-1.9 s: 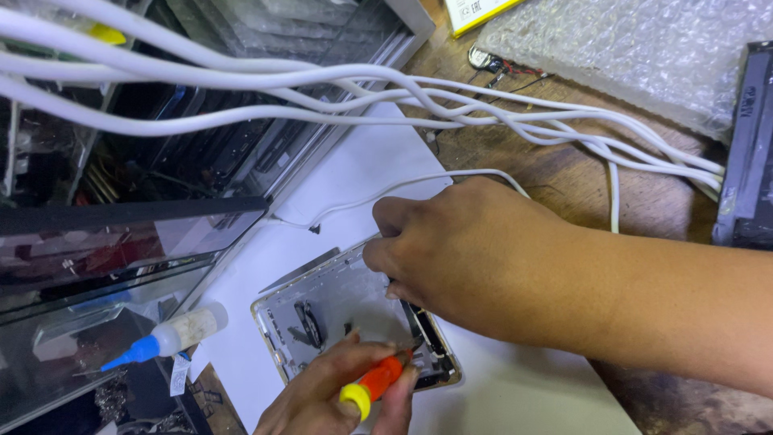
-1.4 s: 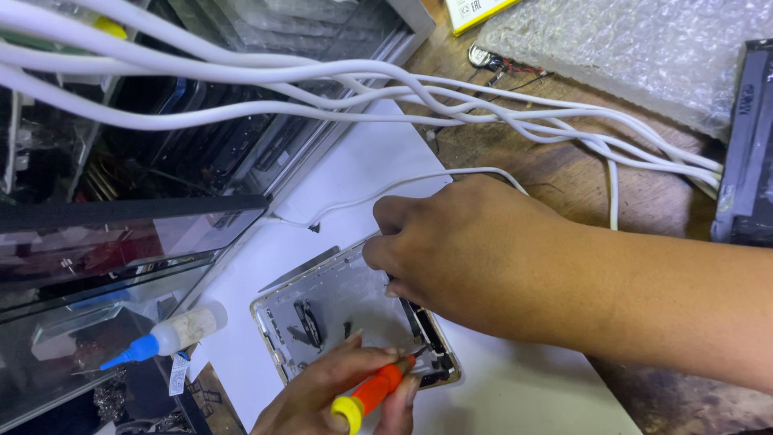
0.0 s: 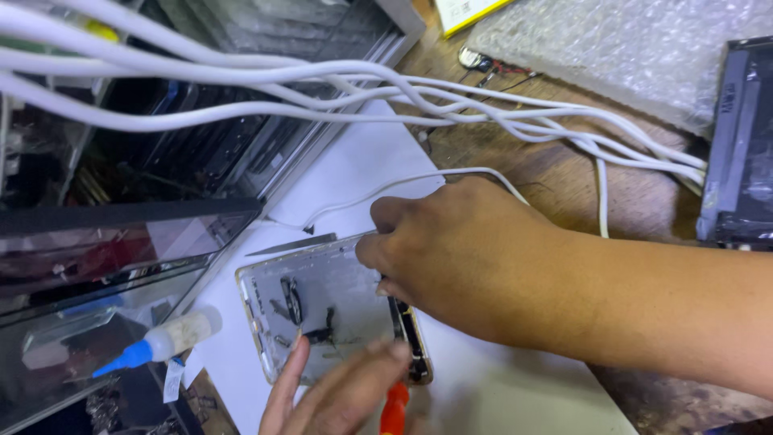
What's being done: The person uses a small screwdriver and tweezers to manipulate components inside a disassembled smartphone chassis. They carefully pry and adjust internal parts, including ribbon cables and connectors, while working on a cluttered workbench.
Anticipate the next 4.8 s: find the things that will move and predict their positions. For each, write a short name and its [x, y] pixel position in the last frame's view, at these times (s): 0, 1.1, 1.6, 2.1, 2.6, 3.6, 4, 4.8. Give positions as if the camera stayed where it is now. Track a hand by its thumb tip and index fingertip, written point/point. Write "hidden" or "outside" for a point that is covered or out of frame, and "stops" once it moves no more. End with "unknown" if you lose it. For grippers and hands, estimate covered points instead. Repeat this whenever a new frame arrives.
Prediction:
orange and yellow screwdriver: [395, 408] [277, 367] [299, 361] [400, 373] [388, 327] [356, 320] [360, 323] [371, 313]
open silver device chassis: [332, 314] [363, 361] [396, 393] [405, 380] [408, 386] [407, 381] [401, 381] [399, 383]
left hand: [405, 393]/[390, 366] [292, 353]/[218, 342] [317, 339]/[290, 323] [418, 389]/[396, 346] [392, 343]/[387, 319] [360, 334]/[358, 317] [362, 333]/[356, 314] [373, 332]/[369, 311]
right hand: [386, 293]/[390, 263] [404, 303]/[386, 282] [393, 305]/[359, 272] [407, 305]/[368, 277] [409, 290]/[377, 270] [440, 328]/[371, 265] [440, 327]/[372, 268] [434, 313]/[367, 271]

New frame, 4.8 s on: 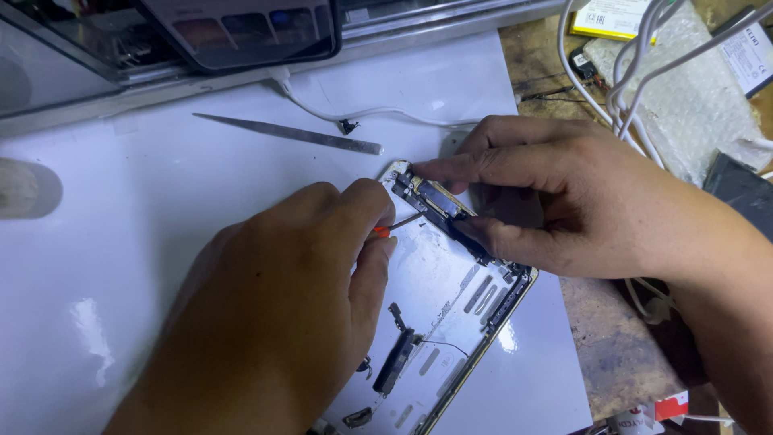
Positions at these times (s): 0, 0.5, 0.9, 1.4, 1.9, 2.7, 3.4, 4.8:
orange and yellow screwdriver: [379, 231] [386, 228] [375, 226] [372, 228] [370, 240] [372, 225] [351, 208] [311, 273]
open silver device chassis: [408, 308] [418, 303] [419, 295] [420, 300] [419, 303] [413, 304] [421, 316] [429, 293]
left hand: [380, 251]/[369, 230] [387, 242]/[371, 231] [381, 243]/[359, 235] [381, 239]/[356, 231] [379, 253]/[351, 239] [375, 240]/[350, 223] [370, 214]/[342, 199] [344, 262]/[316, 263]
right hand: [491, 238]/[428, 176] [485, 248]/[425, 176] [494, 275]/[418, 168] [502, 242]/[489, 219] [500, 236]/[493, 213] [468, 238]/[462, 189] [469, 253]/[446, 206] [470, 286]/[439, 217]

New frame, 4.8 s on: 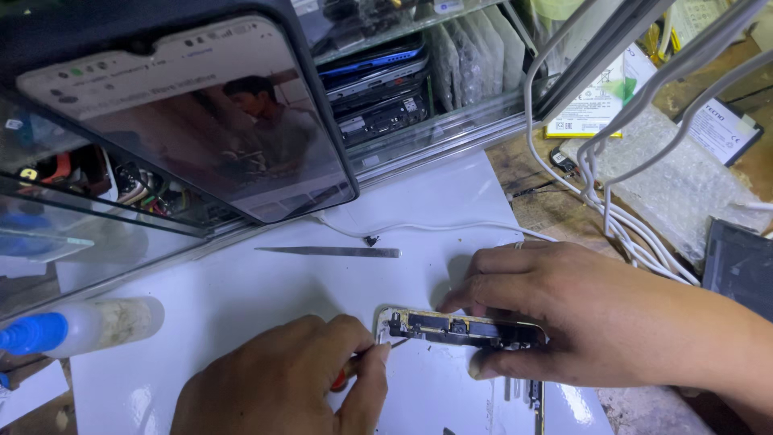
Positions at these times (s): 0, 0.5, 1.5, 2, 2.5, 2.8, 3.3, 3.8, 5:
orange and yellow screwdriver: [345, 373] [349, 370] [350, 372] [367, 383] [422, 371] [425, 358] [440, 374] [404, 352] [418, 380]
open silver device chassis: [449, 387] [452, 384] [459, 375] [475, 367] [501, 361] [508, 360] [513, 362] [503, 360] [499, 366]
left hand: [374, 359]/[350, 362] [381, 360]/[362, 357] [379, 371]/[361, 359] [394, 383]/[378, 359] [425, 381]/[419, 361] [427, 369]/[419, 347] [442, 384]/[434, 364] [410, 358]/[401, 334] [425, 382]/[411, 363]
right hand: [485, 377]/[449, 313] [489, 378]/[451, 315] [504, 374]/[452, 316] [532, 337]/[466, 312] [521, 313]/[473, 302] [517, 305]/[473, 299] [521, 297]/[474, 298] [528, 308]/[481, 300] [519, 308]/[497, 307]

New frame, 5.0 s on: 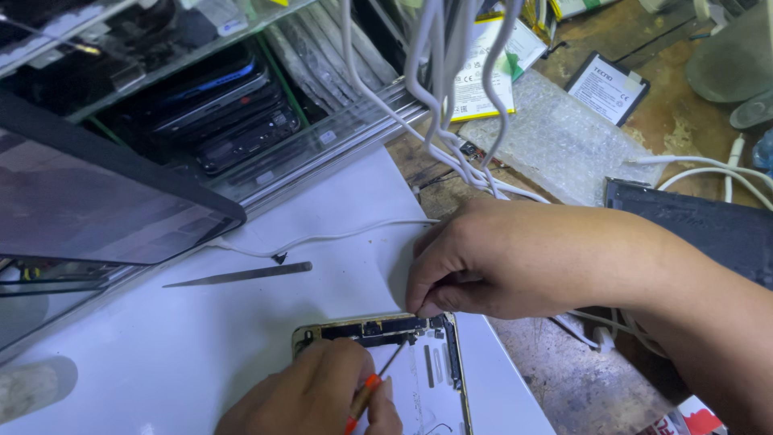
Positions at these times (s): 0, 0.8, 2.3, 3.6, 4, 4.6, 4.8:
orange and yellow screwdriver: [365, 394] [403, 372] [409, 355] hidden hidden [396, 376] [396, 376]
open silver device chassis: [401, 381] [390, 382] [387, 392] [545, 354] [545, 354] [390, 431] [394, 433]
left hand: [372, 394]/[355, 378] [406, 383]/[386, 369] [411, 368]/[394, 349] [573, 403]/[559, 335] [390, 397]/[374, 365] [393, 403]/[375, 378] [393, 405]/[376, 380]

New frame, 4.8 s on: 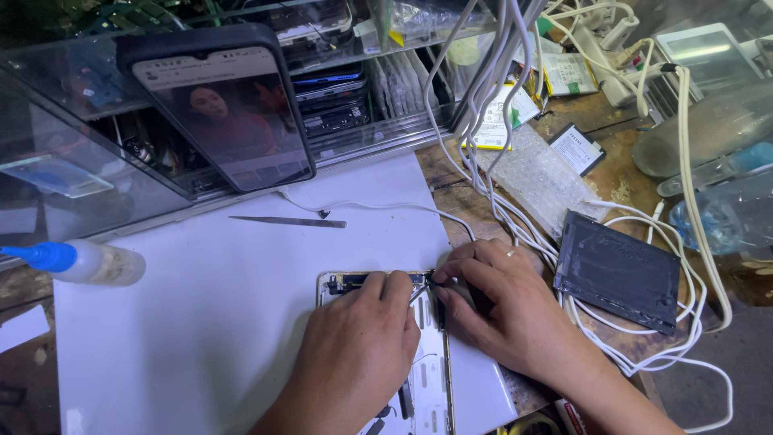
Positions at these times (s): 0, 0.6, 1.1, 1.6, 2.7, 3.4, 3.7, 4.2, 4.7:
orange and yellow screwdriver: [414, 297] [412, 295] [413, 294] [348, 260] [360, 269] [443, 391] [450, 393] [418, 416] [414, 419]
open silver device chassis: [396, 356] [394, 355] [394, 354] [386, 361] [380, 390] [368, 366] [366, 373] [362, 383] [362, 387]
left hand: [408, 318]/[399, 298] [406, 321]/[399, 294] [402, 314]/[394, 300] [364, 260]/[350, 257] [380, 262]/[372, 253] [442, 401]/[437, 399] [448, 402]/[443, 397] [451, 409]/[444, 393] [453, 416]/[444, 407]
right hand: [446, 302]/[443, 279] [440, 297]/[439, 276] [442, 295]/[440, 274] [447, 299]/[445, 275] [458, 335]/[461, 308] [494, 364]/[483, 341] stops

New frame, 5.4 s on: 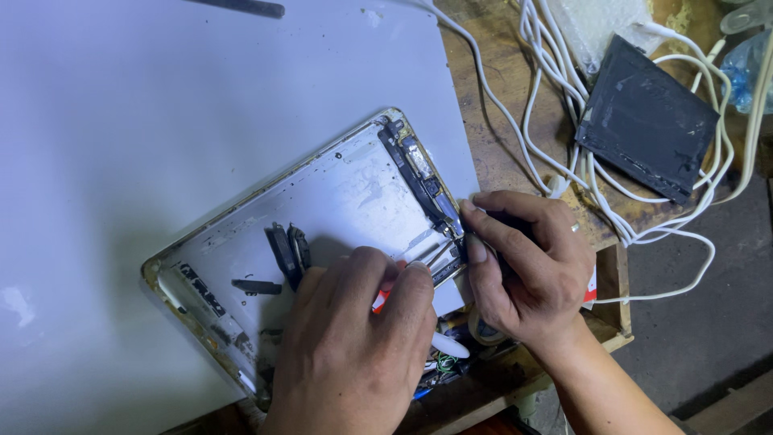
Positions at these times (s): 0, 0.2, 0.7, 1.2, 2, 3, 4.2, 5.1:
orange and yellow screwdriver: [385, 294] [381, 289] [403, 276] [441, 302] [413, 265] [430, 256] [429, 251] [435, 254]
open silver device chassis: [314, 242] [318, 241] [334, 229] [333, 251] [335, 240] [333, 236] [324, 228] [325, 232]
left hand: [427, 293]/[417, 279] [424, 288]/[410, 286] [414, 276]/[402, 269] [454, 303]/[447, 288] [411, 276]/[409, 262] [421, 272]/[414, 264] [424, 266]/[407, 261] [424, 267]/[406, 266]
right hand: [479, 236]/[469, 209] [478, 233]/[467, 206] [478, 239]/[474, 214] [477, 250]/[473, 225] [479, 242]/[475, 220] stops

